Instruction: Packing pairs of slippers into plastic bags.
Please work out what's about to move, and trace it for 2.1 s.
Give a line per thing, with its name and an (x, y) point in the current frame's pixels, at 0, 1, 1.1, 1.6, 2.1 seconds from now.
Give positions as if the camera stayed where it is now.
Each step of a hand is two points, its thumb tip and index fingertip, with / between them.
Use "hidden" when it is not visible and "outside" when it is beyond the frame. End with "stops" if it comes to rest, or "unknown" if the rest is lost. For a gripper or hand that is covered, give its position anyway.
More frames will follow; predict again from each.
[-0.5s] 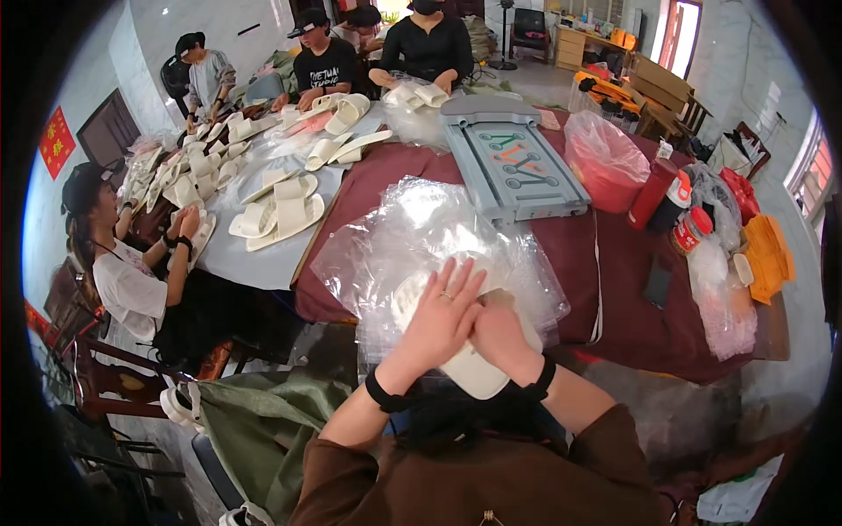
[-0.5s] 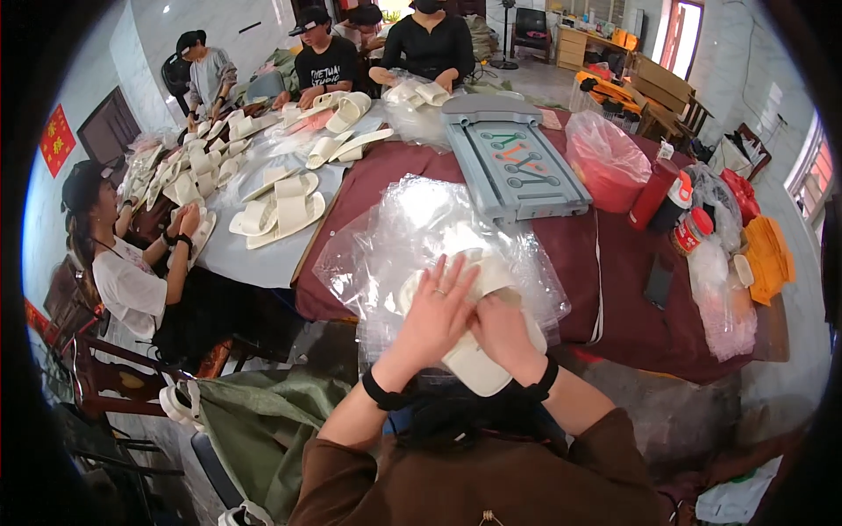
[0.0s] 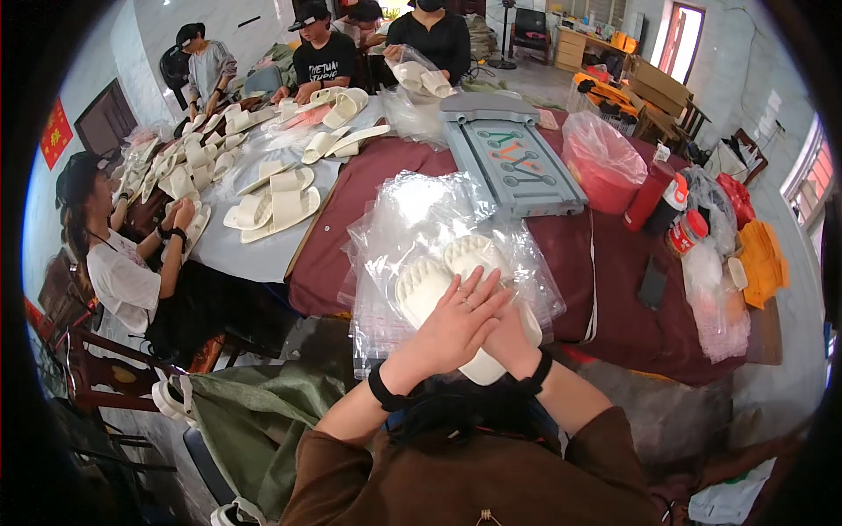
pair of cream slippers: (463, 301) (428, 258) (430, 257) (433, 260) (419, 266)
clear plastic bag: (434, 260) (438, 277) (445, 276) (443, 279) (429, 285)
left hand: (492, 321)/(507, 288) (411, 335)/(409, 296) (394, 334)/(389, 295) (400, 336)/(408, 326) (369, 336)/(371, 319)
right hand: (464, 310)/(471, 301) (446, 336)/(440, 307) (482, 372)/(471, 354) (516, 281)/(517, 267) (524, 322)/(513, 303)

